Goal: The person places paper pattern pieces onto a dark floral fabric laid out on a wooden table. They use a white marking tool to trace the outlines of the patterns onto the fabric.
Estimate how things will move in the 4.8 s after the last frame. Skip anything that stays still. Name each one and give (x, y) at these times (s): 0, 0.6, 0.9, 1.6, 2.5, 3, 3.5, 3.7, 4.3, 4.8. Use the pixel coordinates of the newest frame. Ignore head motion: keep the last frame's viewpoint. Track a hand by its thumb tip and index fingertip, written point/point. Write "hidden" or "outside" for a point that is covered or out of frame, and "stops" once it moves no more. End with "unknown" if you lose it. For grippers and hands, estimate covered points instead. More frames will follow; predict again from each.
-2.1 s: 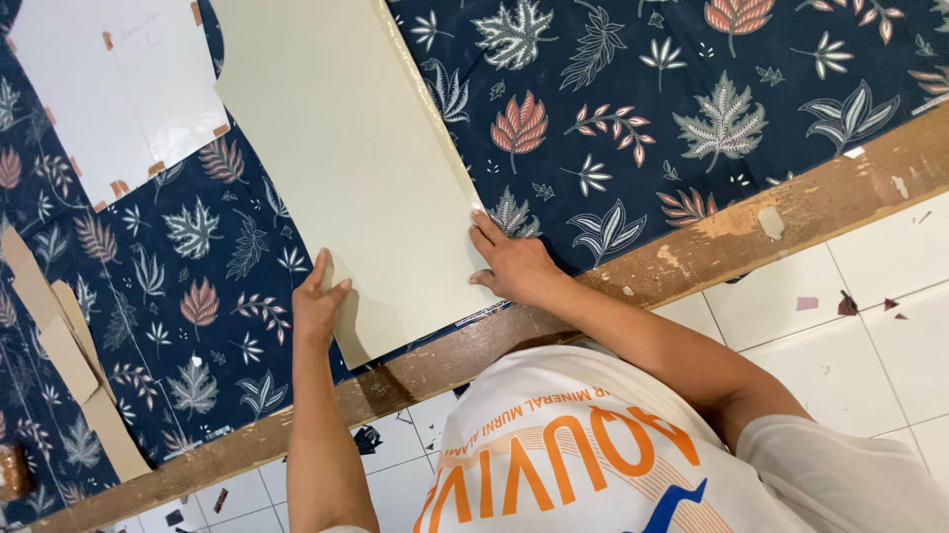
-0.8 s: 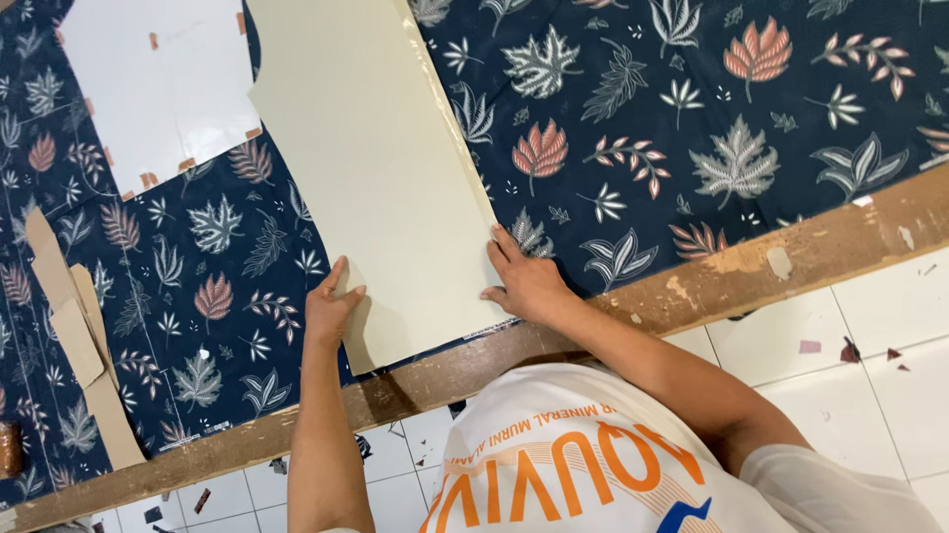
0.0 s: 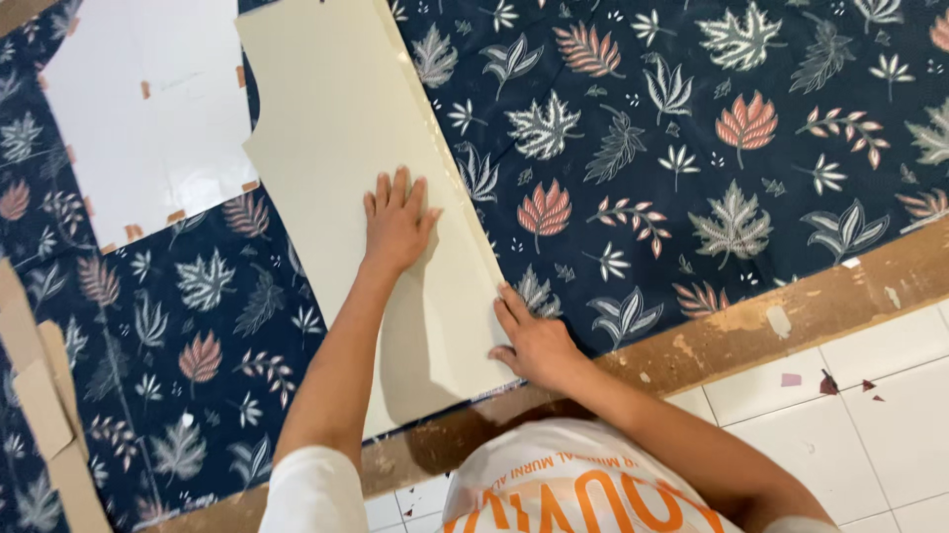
large cream shirt body pattern: (371, 207) (367, 185) (383, 192) (375, 176) (380, 187) (378, 181) (376, 179) (379, 177) (367, 181) (368, 246)
left hand: (435, 211)/(420, 179) (429, 140)/(416, 105) (404, 77)/(391, 50) (386, 10)/outside unknown
right hand: (493, 355)/(501, 302) (489, 343)/(496, 294) (488, 342)/(493, 292) (487, 341)/(503, 307) (485, 343)/(498, 304) (482, 339)/(494, 294) (484, 349)/(495, 299) (484, 350)/(495, 301) (480, 349)/(487, 298) (484, 360)/(491, 308)

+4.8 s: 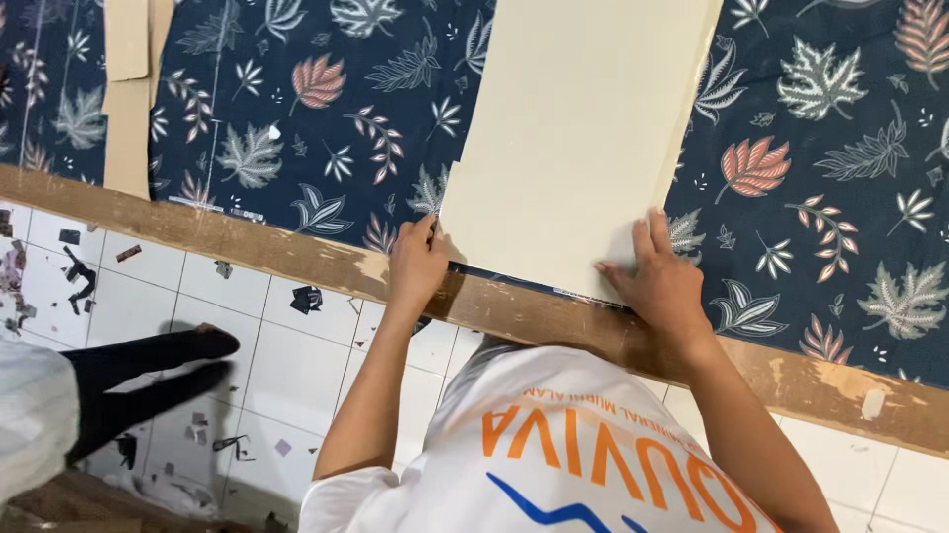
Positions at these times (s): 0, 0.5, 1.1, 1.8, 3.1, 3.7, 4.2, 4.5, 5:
large cream shirt body pattern: (578, 81) (577, 107) (579, 114) (577, 106) (681, 153) (664, 163) (672, 166) (672, 169) (661, 168)
narrow shirt yoke pattern: hidden hidden hidden hidden (584, 135) (587, 144) (587, 155) (580, 161) (575, 154)
left hand: (438, 236)/(432, 217) (434, 235)/(436, 230) (444, 217)/(457, 206) (531, 242)/(523, 214) (518, 250)/(539, 232) (484, 242)/(467, 219) (471, 241)/(442, 237) (468, 241)/(440, 234) (455, 240)/(437, 233)
right hand: (602, 268)/(643, 227) (596, 274)/(642, 227) (598, 284)/(643, 229) (579, 320)/(624, 237) (815, 370)/(811, 381) (848, 357)/(886, 361) (853, 358)/(873, 360) (859, 353)/(870, 362) (858, 353)/(866, 360)

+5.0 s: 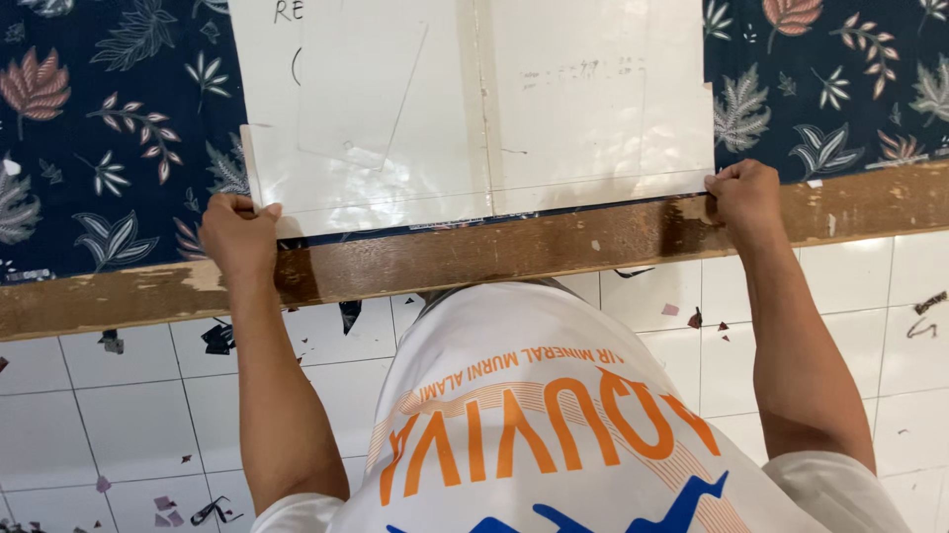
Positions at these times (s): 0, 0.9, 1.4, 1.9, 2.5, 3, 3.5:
large cream shirt body pattern: (477, 59) (495, 61) (500, 54) outside outside stops
narrow shirt yoke pattern: (363, 67) (369, 80) (371, 84) (354, 3) outside outside outside
white tailor's chalk: hidden hidden hidden hidden hidden (602, 198) (546, 185)
left hand: (279, 209)/(256, 208) (284, 212)/(257, 211) (284, 212)/(255, 212) (278, 214)/(251, 199) (334, 164)/(297, 153) (344, 158)/(300, 145) (336, 153)/(301, 149)
right hand: (708, 179)/(715, 184) (710, 182)/(714, 187) (712, 179)/(718, 186) (709, 182)/(717, 188) (687, 163)/(692, 172) (592, 177)/(597, 168) (538, 165)/(541, 160)

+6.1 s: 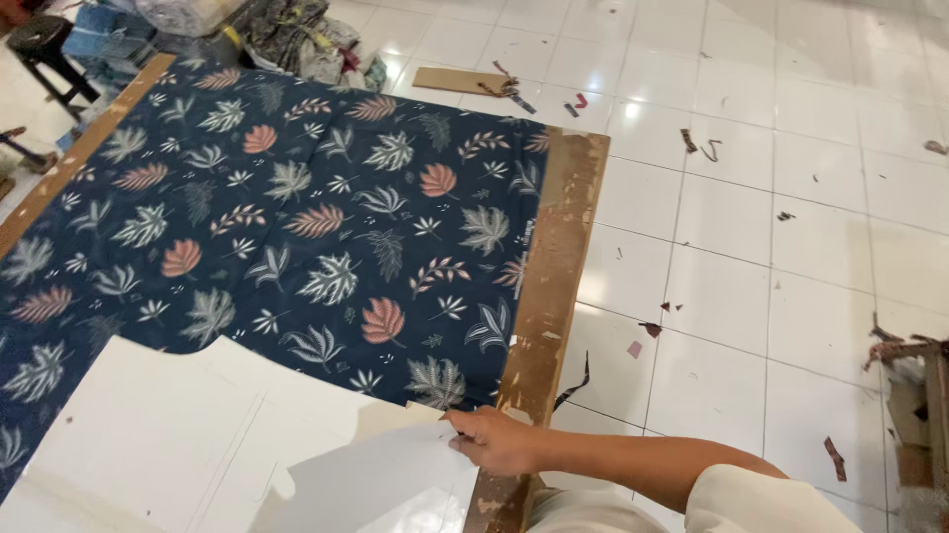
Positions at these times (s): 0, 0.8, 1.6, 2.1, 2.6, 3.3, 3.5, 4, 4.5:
narrow shirt yoke pattern: (363, 489) (114, 475) (32, 442) (24, 450) (16, 459) outside outside stops
white tailor's chalk: hidden hidden hidden hidden hidden hidden hidden (380, 411) (490, 403)
left hand: (328, 505)/(307, 501) outside outside outside outside outside outside outside outside
right hand: (452, 444)/(443, 434) (233, 342)/(229, 337) (98, 308)/(96, 305) unknown

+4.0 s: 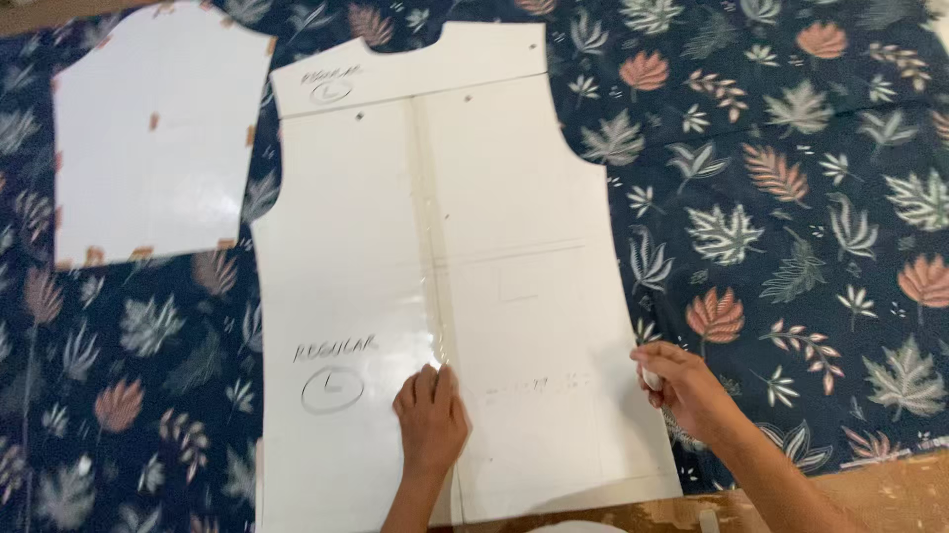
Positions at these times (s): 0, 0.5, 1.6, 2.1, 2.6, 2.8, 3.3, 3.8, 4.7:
white tailor's chalk: (651, 379) (704, 481) outside hidden hidden hidden hidden hidden hidden
left hand: (454, 399)/(448, 369) (443, 412)/(434, 384) (592, 433)/(592, 416) unknown
right hand: (642, 357)/(636, 359) (699, 458)/(689, 446) outside outside outside outside outside outside outside

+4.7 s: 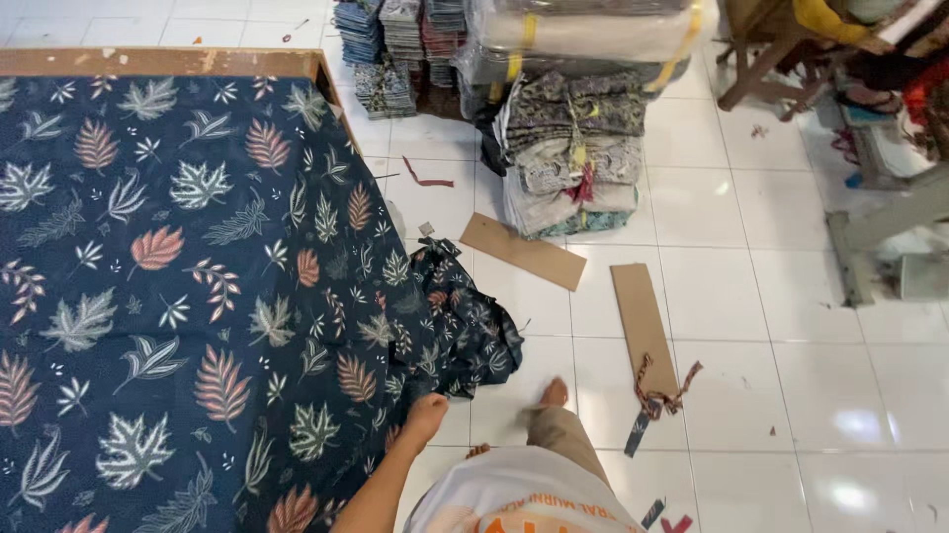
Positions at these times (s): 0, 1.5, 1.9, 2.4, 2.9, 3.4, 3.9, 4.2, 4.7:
left hand: (453, 394)/(454, 396) (254, 17)/(240, 16) (225, 10)/(219, 12) (213, 15)/(213, 24) (131, 20)/(141, 24) outside outside outside outside
right hand: (627, 481)/(627, 471) (378, 40)/(375, 40) (346, 7)/(346, 9) outside outside outside outside outside outside

